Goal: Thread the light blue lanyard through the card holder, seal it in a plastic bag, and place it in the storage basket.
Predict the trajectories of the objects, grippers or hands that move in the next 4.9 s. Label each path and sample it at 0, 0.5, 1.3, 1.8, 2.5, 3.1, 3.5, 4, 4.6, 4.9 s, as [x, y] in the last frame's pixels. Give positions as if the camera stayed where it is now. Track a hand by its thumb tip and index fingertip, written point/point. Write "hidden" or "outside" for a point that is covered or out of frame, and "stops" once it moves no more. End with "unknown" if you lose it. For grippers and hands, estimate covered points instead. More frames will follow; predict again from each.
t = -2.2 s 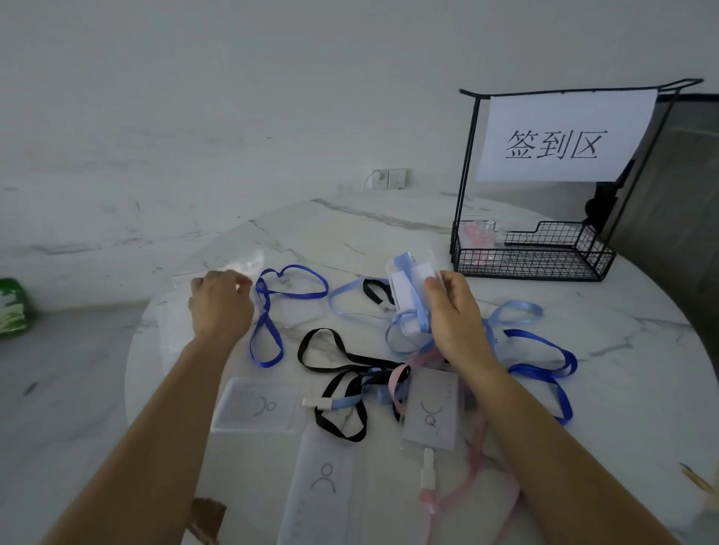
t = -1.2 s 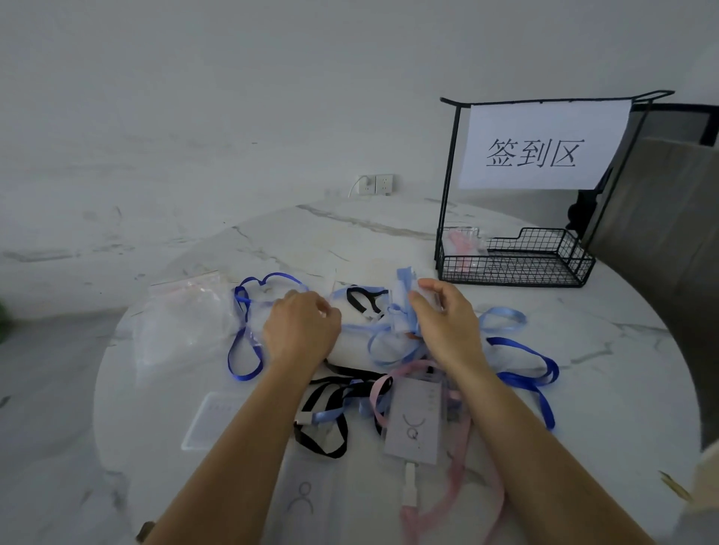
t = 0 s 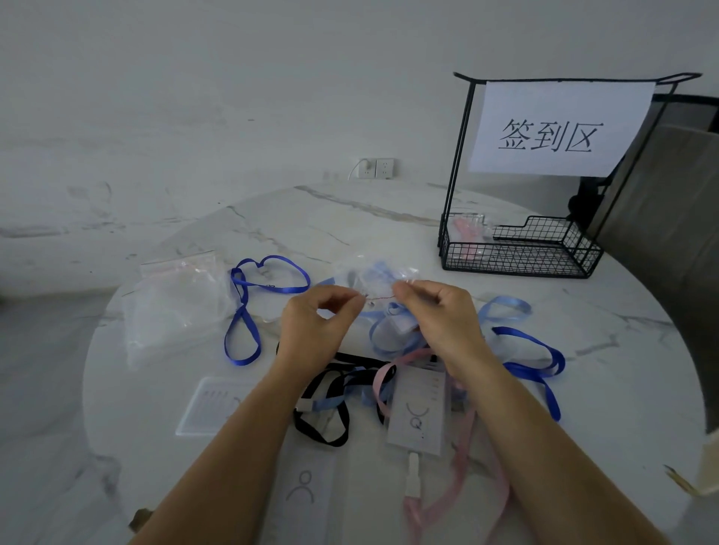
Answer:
card holder with light blue lanyard: [388, 292] [404, 289] [394, 298] [375, 315] [367, 319] [351, 324] [349, 323] [347, 316] [383, 320] [368, 314]
clear zip plastic bag: [371, 281] [354, 280] [345, 278] [353, 313] [344, 330] [346, 331] [345, 326] [347, 319] [382, 306] [371, 301]
left hand: [359, 298]/[360, 298] [324, 281]/[329, 280] [376, 308]/[377, 307] [334, 291]/[339, 259] [352, 284]/[359, 290] [352, 279]/[357, 278] [347, 276]/[355, 275] [340, 271]/[350, 270] [339, 262]/[357, 259] [323, 254]/[340, 251]
right hand: [396, 282]/[390, 287] [410, 283]/[420, 265] [404, 289]/[412, 268] [398, 303]/[394, 290] [394, 287]/[390, 276] [378, 300]/[382, 290] [384, 289]/[375, 292] [378, 297]/[368, 311] [433, 249]/[427, 230] [400, 271]/[391, 274]

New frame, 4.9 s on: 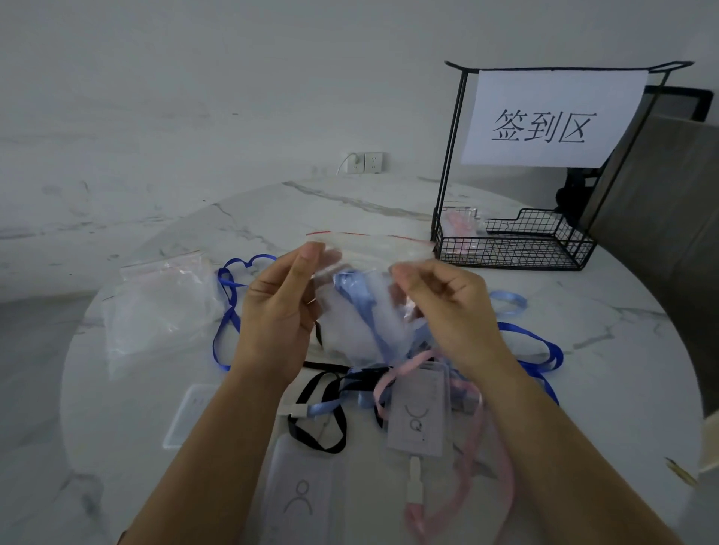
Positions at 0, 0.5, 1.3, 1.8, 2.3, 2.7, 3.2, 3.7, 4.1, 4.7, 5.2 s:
card holder with light blue lanyard: [364, 315] [366, 339] [375, 362] [373, 357] [386, 369] [387, 375] [383, 376] [382, 372] [377, 371] [368, 363] [372, 356]
clear zip plastic bag: [366, 301] [374, 328] [385, 351] [381, 347] [391, 363] [390, 368] [388, 367] [388, 365] [384, 363] [379, 352] [380, 345]
left hand: [315, 253]/[333, 249] [316, 258]/[324, 257] [349, 272]/[371, 282] [344, 272]/[355, 278] [366, 285]/[379, 281] [371, 290]/[382, 289] [362, 288]/[363, 280] [368, 290]/[361, 269] [360, 290]/[354, 268] [350, 282]/[340, 263] [337, 274]/[347, 274]
right hand: [396, 269]/[387, 271] [390, 289]/[390, 312] [413, 255]/[398, 279] [413, 262]/[413, 287] [398, 294]/[391, 285] [391, 297]/[389, 296] [393, 297]/[391, 296] [397, 297]/[393, 297] [397, 295]/[394, 295] [410, 282]/[408, 283] [418, 278]/[418, 276]

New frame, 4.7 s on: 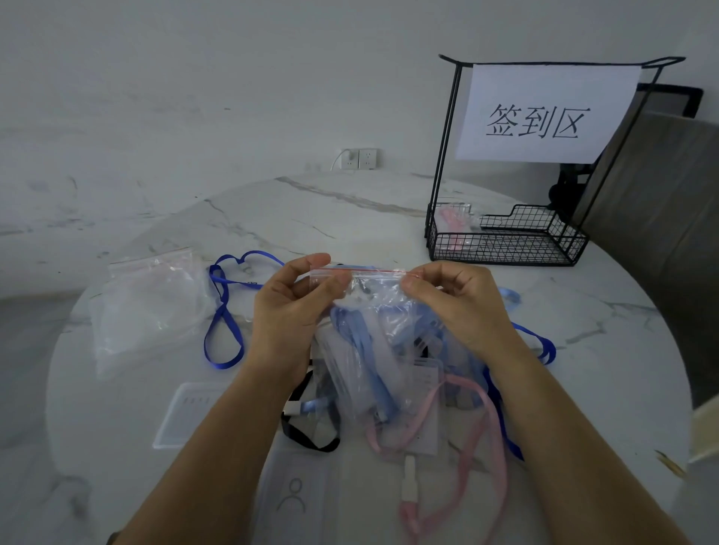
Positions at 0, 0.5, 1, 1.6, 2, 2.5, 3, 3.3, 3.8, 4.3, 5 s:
card holder with light blue lanyard: [362, 360] [366, 352] [360, 331] [392, 261] [470, 258] [536, 193] [495, 234] [489, 236] [494, 231] stops
clear zip plastic bag: [373, 348] [374, 341] [366, 317] [404, 248] [479, 245] [545, 185] [494, 229] [486, 229] [497, 227] stops
card holder with light blue lanyard: hidden hidden hidden hidden hidden hidden hidden hidden hidden [409, 276] [426, 224]
left hand: [343, 278]/[333, 259] [330, 270]/[341, 270] [320, 252]/[331, 251] [358, 229]/[364, 225] [419, 215]/[421, 214] [424, 268]/[418, 276] [428, 264]/[418, 279] [422, 266]/[416, 278] [415, 245]/[417, 259] [370, 277]/[380, 273] [339, 326]/[348, 315]
right hand: [404, 278]/[402, 279] [412, 274]/[412, 272] [373, 318]/[367, 290] [425, 248]/[424, 250] [490, 259]/[485, 258] [550, 189]/[550, 196] [506, 221]/[511, 224] [501, 223]/[512, 229] [512, 233]/[503, 242] [441, 272]/[446, 282] [474, 204]/[474, 202]

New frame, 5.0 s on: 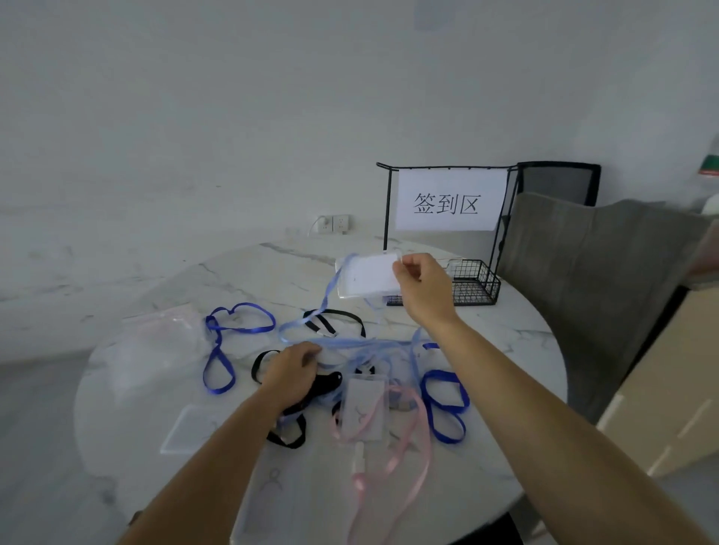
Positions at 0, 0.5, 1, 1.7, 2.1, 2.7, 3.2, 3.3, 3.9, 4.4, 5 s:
card holder with light blue lanyard: [368, 275] [337, 321] [296, 304] [292, 266] [276, 270] [303, 315] [325, 320] [309, 300] [295, 325] [309, 351] [315, 356]
left hand: [311, 355]/[319, 347] [314, 321]/[309, 307] [295, 270]/[290, 261] [281, 276]/[294, 258] [267, 279]/[256, 269] [292, 316]/[295, 292] [309, 323]/[317, 302] [292, 308]/[299, 290] [278, 323]/[280, 300] [272, 334]/[284, 318] [177, 344]/[178, 354]
right hand: [398, 261]/[401, 260] [361, 326]/[359, 330] [357, 321]/[350, 288] [336, 290]/[329, 313] [314, 324]/[307, 354] [349, 251]/[338, 272] [365, 280]/[361, 291] [343, 307]/[337, 322] [304, 335]/[306, 333] [314, 347]/[323, 314] [326, 348]/[328, 330]

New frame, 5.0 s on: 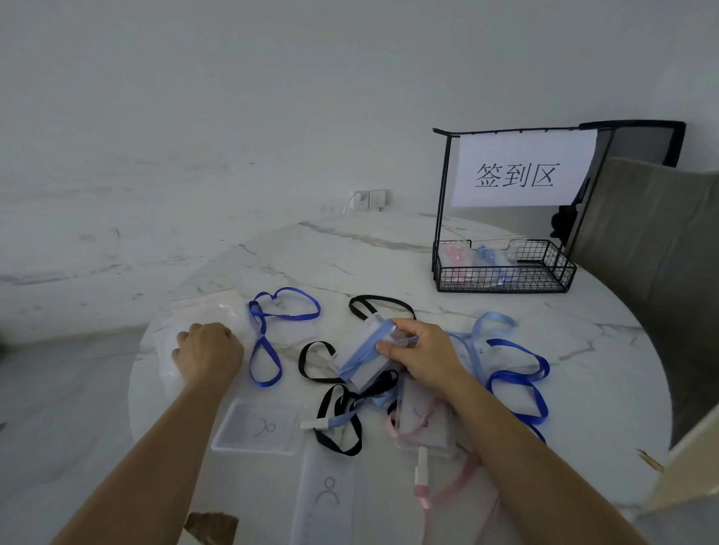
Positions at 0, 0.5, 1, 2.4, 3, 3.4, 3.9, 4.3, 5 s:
card holder with light blue lanyard: [366, 352] [382, 343] [387, 338] [378, 347] [392, 327] [371, 318] [388, 306] [371, 320] [359, 337]
clear zip plastic bag: [206, 318] [298, 295] [336, 314] [349, 300] [333, 295] [353, 297] [315, 291] [330, 307] [345, 367]
left hand: [222, 335]/[223, 343] [298, 325]/[304, 326] [336, 315]/[332, 313] [322, 300]/[318, 291] [310, 298]/[312, 297] [320, 310]/[325, 301] [350, 323]/[352, 320] [381, 330]/[379, 319] [357, 293]/[365, 308]
right hand: [379, 343]/[379, 323] [391, 332]/[401, 319] [400, 332]/[400, 320] [394, 333]/[372, 309] [403, 324]/[420, 301] [385, 323]/[394, 291] [402, 300]/[421, 301] [384, 317]/[392, 314] [377, 328]/[386, 308]

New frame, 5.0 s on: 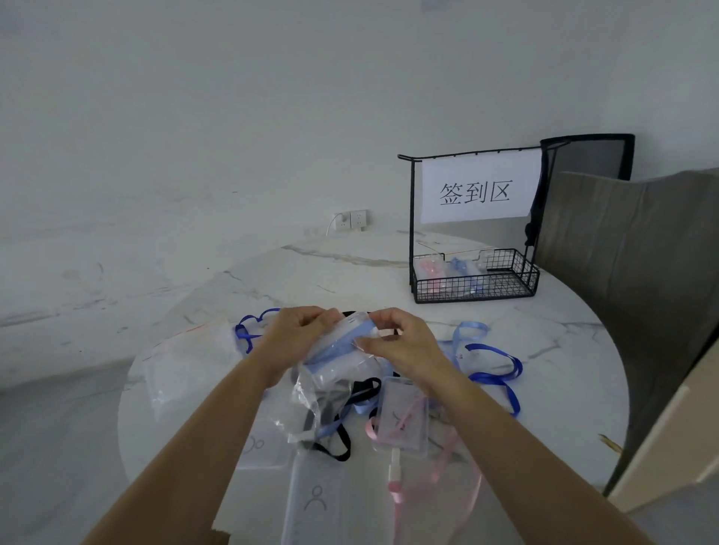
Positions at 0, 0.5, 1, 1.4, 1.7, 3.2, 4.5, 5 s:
card holder with light blue lanyard: [340, 351] [325, 368] [330, 363] [366, 362] [367, 388] stops
clear zip plastic bag: [324, 376] [323, 373] [336, 349] [360, 347] [361, 377] stops
left hand: [336, 310]/[345, 323] [328, 305]/[342, 309] [308, 280]/[327, 288] [302, 297]/[324, 300] [306, 321]/[322, 327] [343, 330]/[341, 327] [335, 326]/[339, 326] [336, 327]/[341, 326]
right hand: [356, 341]/[365, 321] [343, 340]/[341, 338] [360, 304]/[351, 316] [372, 300]/[361, 309] [376, 320]/[369, 341] [351, 326]/[347, 323] stops

